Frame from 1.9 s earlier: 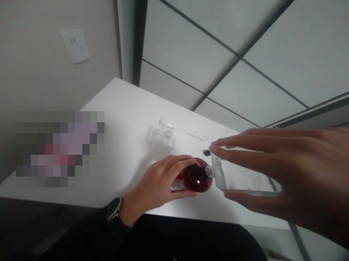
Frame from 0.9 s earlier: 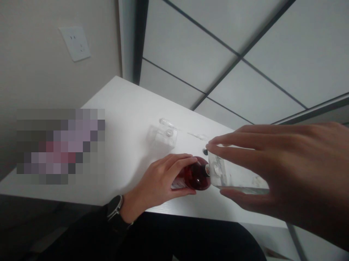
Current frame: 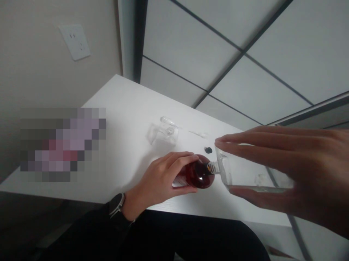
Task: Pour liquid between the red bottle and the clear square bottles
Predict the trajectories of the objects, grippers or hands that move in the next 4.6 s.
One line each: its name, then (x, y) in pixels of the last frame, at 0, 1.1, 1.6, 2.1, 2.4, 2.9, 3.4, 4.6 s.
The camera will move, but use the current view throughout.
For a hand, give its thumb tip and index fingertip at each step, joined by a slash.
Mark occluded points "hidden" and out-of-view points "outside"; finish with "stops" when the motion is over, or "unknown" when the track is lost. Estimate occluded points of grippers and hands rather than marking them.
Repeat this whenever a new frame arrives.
red glass bottle: (196, 173) (197, 172) (198, 172) (197, 172) (207, 175) (221, 169) (224, 161) (224, 161)
clear square glass bottle: (250, 169) (202, 138) (188, 142) stops
small black cap: (208, 150) (208, 150) (208, 150) (208, 150) (210, 148) (241, 152) (225, 155) (214, 149)
left hand: (201, 192)/(200, 159) (197, 196)/(196, 160) (196, 194)/(194, 160) (190, 179)/(194, 157) (201, 183)/(211, 157) (214, 178)/(222, 154) (194, 154)/(191, 116) unknown
right hand: (228, 186)/(214, 151) (208, 148)/(213, 128) (193, 155)/(199, 128) (215, 153)/(215, 144) (207, 149)/(207, 144) (244, 156)/(239, 147) (227, 159)/(225, 153) (270, 178)/(261, 171)

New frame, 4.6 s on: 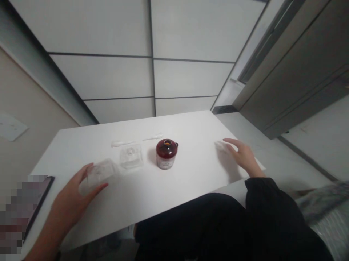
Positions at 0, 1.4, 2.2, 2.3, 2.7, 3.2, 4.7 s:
red glass bottle: (166, 154) (166, 154) (166, 154) (166, 154) (166, 154) (169, 155) (167, 170)
clear square glass bottle: hidden (106, 164) (106, 164) (106, 164) (105, 175) (137, 186) (146, 185)
crumpled white tissue: (222, 146) (211, 169) (178, 176) (210, 168) (211, 161) stops
right hand: (225, 143)/(221, 140) (203, 179)/(204, 164) (165, 201)/(171, 175) (194, 182)/(200, 165) (202, 167)/(209, 151) (161, 166)/(172, 141) (166, 176)/(163, 154)

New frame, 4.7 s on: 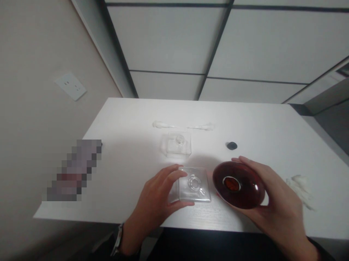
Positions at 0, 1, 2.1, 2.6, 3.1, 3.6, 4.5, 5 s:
red glass bottle: (239, 186) (231, 187) (234, 187) (234, 187) (234, 188) (236, 187) stops
right hand: (226, 188)/(237, 158) (229, 195)/(226, 163) (237, 188)/(219, 161) (240, 189)/(220, 161) (242, 189)/(220, 161) (246, 188)/(222, 160) stops

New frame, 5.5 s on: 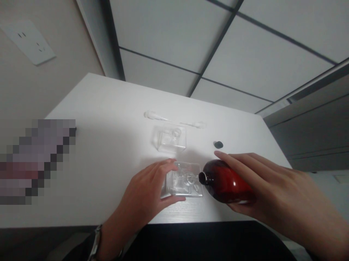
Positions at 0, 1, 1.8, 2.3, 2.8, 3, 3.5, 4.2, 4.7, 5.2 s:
right hand: (238, 181)/(219, 157) (238, 184)/(217, 157) (239, 184)/(218, 156) (242, 184)/(219, 156) (243, 183)/(220, 156) (241, 185)/(220, 157) (245, 181)/(220, 155) (248, 183)/(220, 154) stops

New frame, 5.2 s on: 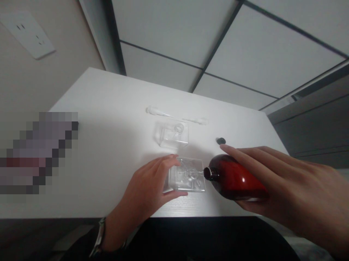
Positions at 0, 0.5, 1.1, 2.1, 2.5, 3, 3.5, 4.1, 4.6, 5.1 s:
red glass bottle: (237, 178) (238, 179) (238, 179) (238, 179) (238, 179) (237, 179) (236, 179) (229, 179) (263, 172) (261, 177)
clear square glass bottle: (185, 175) (185, 175) (185, 175) (185, 176) (186, 176) (186, 176) (186, 175) (186, 175) (164, 170) (131, 153)
left hand: (181, 190)/(178, 164) (181, 189)/(178, 164) (182, 190)/(178, 165) (180, 194)/(178, 165) (182, 194)/(177, 160) (182, 194)/(177, 158) (182, 193)/(178, 158) (182, 191)/(180, 158) (165, 182)/(157, 154) (133, 168)/(123, 139)
right hand: (253, 181)/(225, 149) (252, 179)/(225, 150) (251, 181)/(223, 150) (249, 184)/(224, 146) (246, 184)/(224, 147) (246, 185)/(225, 144) (246, 185)/(223, 147) (228, 190)/(217, 151) (235, 181)/(263, 143) (244, 186)/(264, 153)

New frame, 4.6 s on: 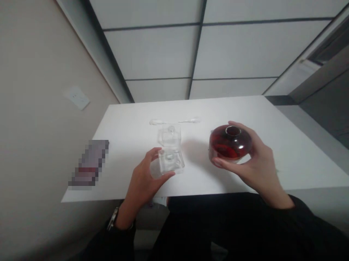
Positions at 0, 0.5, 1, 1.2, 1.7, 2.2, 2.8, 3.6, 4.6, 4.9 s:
red glass bottle: (230, 144) (240, 151) (248, 150) (255, 149) (260, 149) (244, 155) (231, 159) (230, 160) (228, 159) (226, 157)
clear square glass bottle: (170, 136) (170, 136) (170, 136) (173, 134) (194, 153) (194, 167) (199, 169) stops
clear square glass bottle: (169, 162) (144, 154) stops
left hand: (170, 170)/(160, 150) (146, 163)/(137, 145) (169, 143)/(165, 118) (174, 142)/(177, 122) (196, 165)/(194, 133) (195, 182)/(188, 148) (199, 186)/(190, 156) (201, 185)/(191, 156) stops
right hand: (212, 155)/(226, 124) (225, 159)/(240, 132) (233, 158)/(251, 131) (236, 157)/(256, 130) (243, 154)/(265, 128) (230, 163)/(249, 139) (232, 167)/(229, 139) (236, 164)/(221, 143) (240, 163)/(219, 139) (240, 162)/(220, 135)

